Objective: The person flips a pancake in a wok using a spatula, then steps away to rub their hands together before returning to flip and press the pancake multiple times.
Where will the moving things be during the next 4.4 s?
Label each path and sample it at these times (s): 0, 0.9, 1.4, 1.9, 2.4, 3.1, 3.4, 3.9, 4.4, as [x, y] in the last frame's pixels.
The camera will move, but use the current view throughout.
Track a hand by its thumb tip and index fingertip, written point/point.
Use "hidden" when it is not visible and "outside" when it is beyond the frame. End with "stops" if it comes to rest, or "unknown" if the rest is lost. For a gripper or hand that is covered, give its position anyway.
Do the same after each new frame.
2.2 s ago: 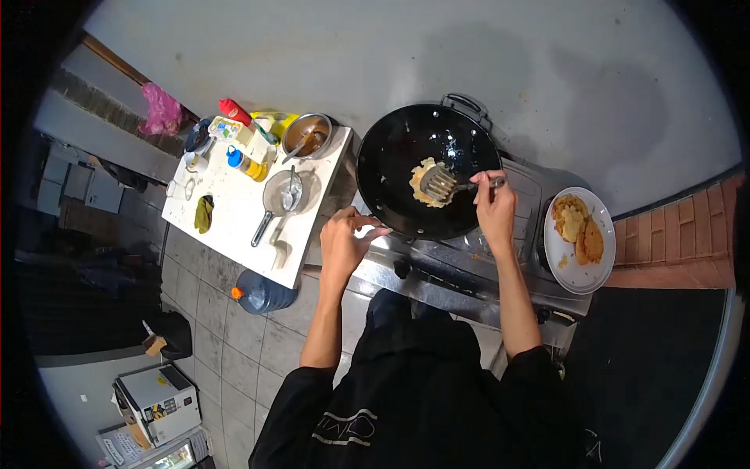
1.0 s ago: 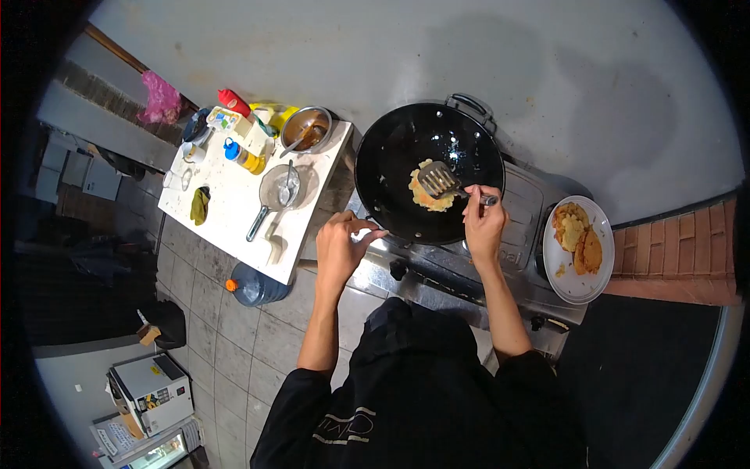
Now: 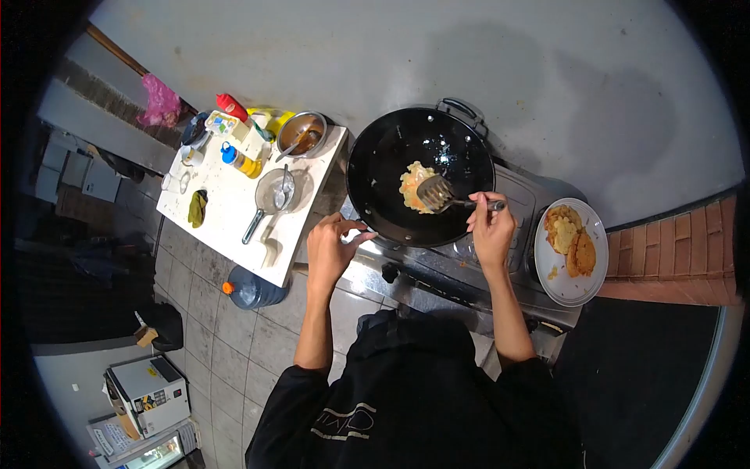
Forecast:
slotted metal spatula: [451, 199] [452, 198] [453, 198] [463, 219] [475, 221] [484, 229] [483, 228] [489, 233] [489, 233]
left hand: [371, 236]/[361, 226] [373, 235]/[363, 225] [366, 240]/[359, 229] [367, 243]/[360, 230] [367, 240]/[361, 229] [371, 249]/[364, 218] [360, 276]/[353, 245] [352, 322]/[350, 295] [401, 382]/[408, 364]
right hand: [478, 197]/[477, 198] [485, 198]/[479, 200] [488, 242]/[484, 229] [496, 261]/[497, 242] [504, 267]/[508, 251] [506, 263]/[514, 252] [510, 269]/[525, 262] [455, 294]/[456, 296] [468, 390]/[447, 404]

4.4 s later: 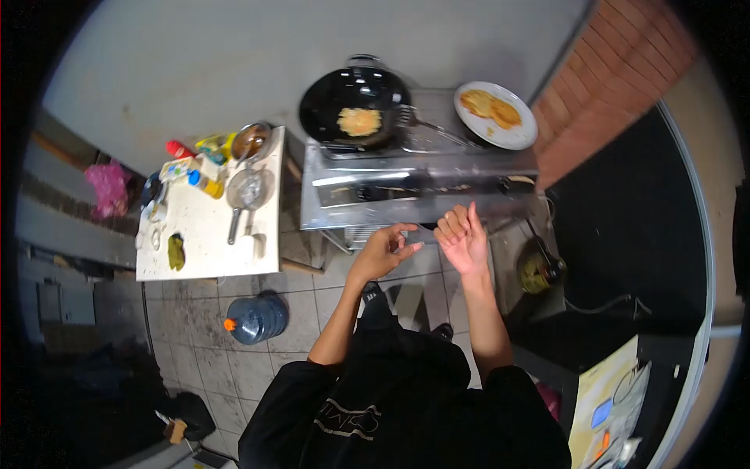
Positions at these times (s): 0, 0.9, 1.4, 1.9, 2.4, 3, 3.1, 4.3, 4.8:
black smartphone: hidden [653, 381] [653, 381] [653, 381] hidden hidden hidden [634, 368] [638, 371]
left hand: [420, 247]/[416, 231] [540, 374]/[544, 363] [546, 376]/[550, 366] [580, 350]/[582, 340] [590, 332]/[588, 320] [578, 339]/[574, 328] [580, 343]/[576, 332] [585, 339]/[583, 328] [575, 357]/[574, 345]
right hand: [474, 202]/[468, 228] [563, 370]/[569, 382] [561, 372]/[568, 381] [608, 358]/[612, 355] [630, 356]/[630, 366] [629, 352]/[631, 361] [628, 354]/[631, 362] [621, 372]/[627, 379] [619, 368]/[628, 368]

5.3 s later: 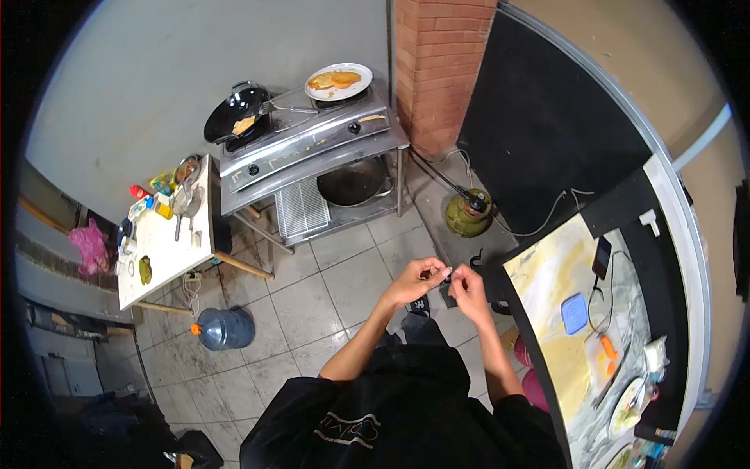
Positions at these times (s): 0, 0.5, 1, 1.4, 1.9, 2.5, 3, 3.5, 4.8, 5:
left hand: [447, 271]/[447, 276] [454, 275]/[458, 286] [450, 274]/[450, 272] [444, 273]/[445, 273] [463, 257]/[467, 255] [430, 170]/[417, 154] [346, 154]/[330, 139] [251, 175]/[269, 136] [237, 111]/[237, 97] [233, 101]/[249, 100]
right hand: [453, 275]/[454, 282] [454, 277]/[448, 289] [453, 274]/[446, 282] [448, 276]/[443, 281] [469, 257]/[454, 258] [414, 163]/[414, 144] [340, 151]/[340, 135] [253, 147]/[265, 127] [231, 123]/[233, 122] [226, 118]/[223, 119]

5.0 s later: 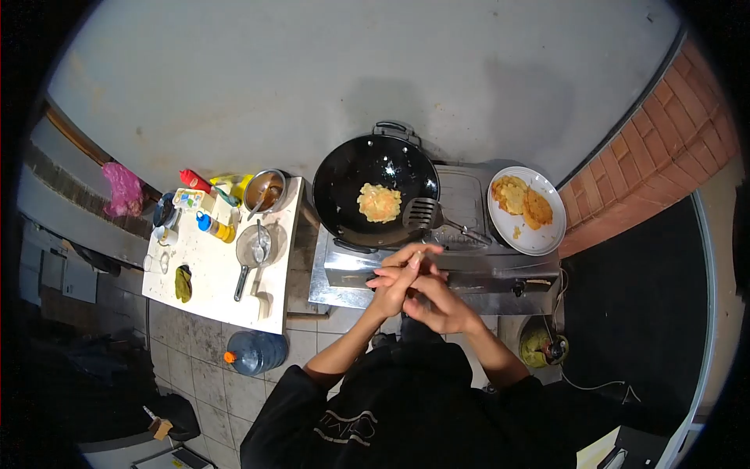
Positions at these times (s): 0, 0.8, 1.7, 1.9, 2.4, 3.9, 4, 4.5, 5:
slotted metal spatula: [443, 220] [443, 220] [443, 220] [443, 220] [443, 220] [439, 212] [440, 208] [421, 189] [406, 182]
left hand: [414, 254]/[436, 249] [409, 276]/[429, 283] [450, 267]/[468, 275] [442, 255]/[467, 263] [475, 341]/[462, 317] [353, 257]/[346, 246] [354, 256]/[345, 245] [358, 256]/[348, 248] [341, 256]/[336, 249]
right hand: [401, 310]/[384, 277] [378, 345]/[395, 278] [405, 325]/[413, 283] [409, 313]/[422, 281] [440, 302]/[418, 300] [476, 238]/[481, 234] [474, 235]/[481, 230] [438, 164]/[442, 167] [396, 159]/[410, 162]

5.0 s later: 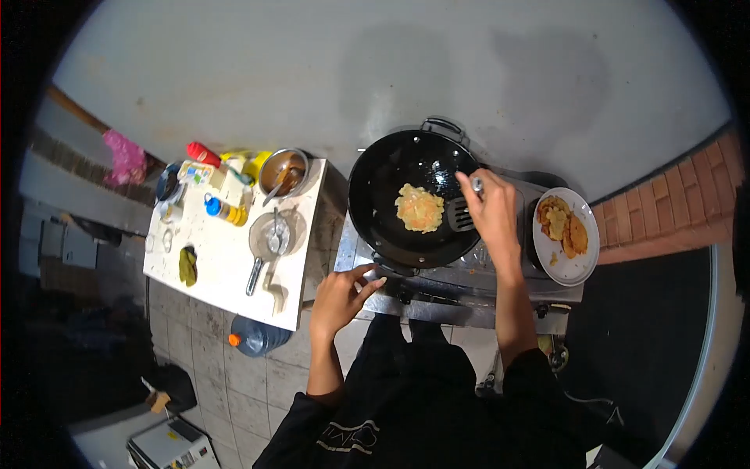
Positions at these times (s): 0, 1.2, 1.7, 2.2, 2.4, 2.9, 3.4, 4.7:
slotted metal spatula: [466, 205] [440, 199] [457, 199] [426, 186] [405, 175] [449, 197] [427, 202] [435, 214]
small pale golden pancake: [420, 209] [407, 197] [434, 199] [406, 191] [394, 190] [419, 207] stops
right hand: [461, 178]/[474, 183] [475, 186]/[470, 188] [481, 167]/[484, 176] [410, 140]/[429, 144] [388, 123]/[414, 132] [458, 160]/[471, 169] [476, 181]/[471, 194] [476, 209]/[469, 217]

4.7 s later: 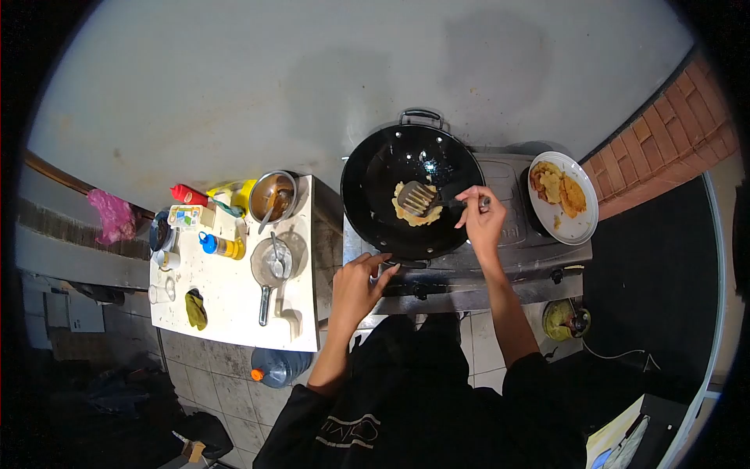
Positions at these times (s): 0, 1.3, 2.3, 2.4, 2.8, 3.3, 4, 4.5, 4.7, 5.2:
slotted metal spatula: [434, 202] [432, 199] [435, 198] [435, 198] [447, 192] [447, 203] stops
left hand: [395, 269]/[387, 259] [398, 265]/[391, 259] [403, 277]/[386, 266] [403, 277]/[387, 267] [406, 275]/[394, 269] [407, 272]/[396, 265] stops
right hand: [472, 188]/[466, 197] [465, 185]/[466, 198] [464, 173]/[466, 186] [464, 173]/[466, 185] [474, 162]/[474, 176] [469, 178]/[467, 189] [469, 180]/[471, 192] [464, 180]/[468, 195] [462, 178]/[471, 198] [472, 180]/[484, 200]

